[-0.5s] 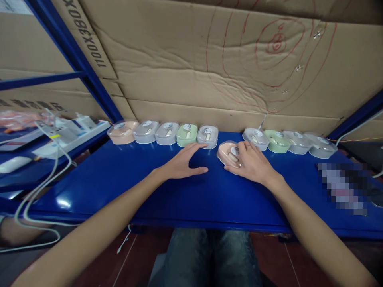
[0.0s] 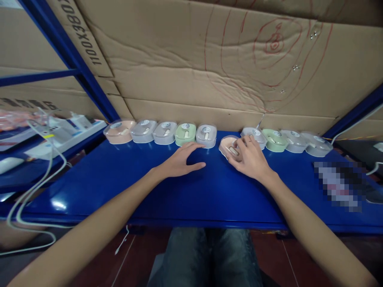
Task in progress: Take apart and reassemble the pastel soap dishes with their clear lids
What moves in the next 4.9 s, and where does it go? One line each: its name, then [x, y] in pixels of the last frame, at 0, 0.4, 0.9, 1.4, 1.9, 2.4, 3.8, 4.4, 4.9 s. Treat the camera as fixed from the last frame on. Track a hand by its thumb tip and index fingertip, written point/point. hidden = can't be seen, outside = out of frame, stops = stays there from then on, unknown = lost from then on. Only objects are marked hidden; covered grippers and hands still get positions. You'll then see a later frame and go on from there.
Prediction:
peach soap dish with clear lid: [231, 148] [231, 144] [234, 141] [234, 137] stops
lavender-grey soap dish base: [206, 138] [206, 138] [206, 138] [206, 138] [206, 138] [207, 143] [213, 169] [208, 174] [206, 178]
clear soap dish lid: [206, 132] [206, 132] [206, 132] [206, 132] [206, 132] [207, 137] [215, 162] [222, 151] [216, 154]
left hand: [207, 165]/[206, 149] [207, 163]/[207, 150] [206, 161]/[207, 151] [205, 159]/[206, 151] [203, 157]/[204, 146] [208, 162]/[210, 140] [209, 184]/[211, 145] [198, 191]/[209, 163] [194, 195]/[208, 164]
right hand: [228, 154]/[234, 148] [227, 155]/[231, 145] [228, 153]/[231, 139] [227, 153]/[231, 134] [215, 163]/[216, 138] [211, 166]/[209, 144] [213, 174]/[211, 151] [221, 159]/[219, 142] [218, 165]/[213, 151]

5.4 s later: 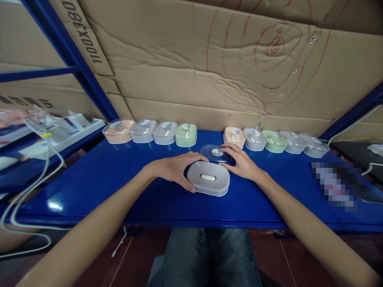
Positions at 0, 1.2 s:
clear soap dish lid: [215, 154] [214, 144]

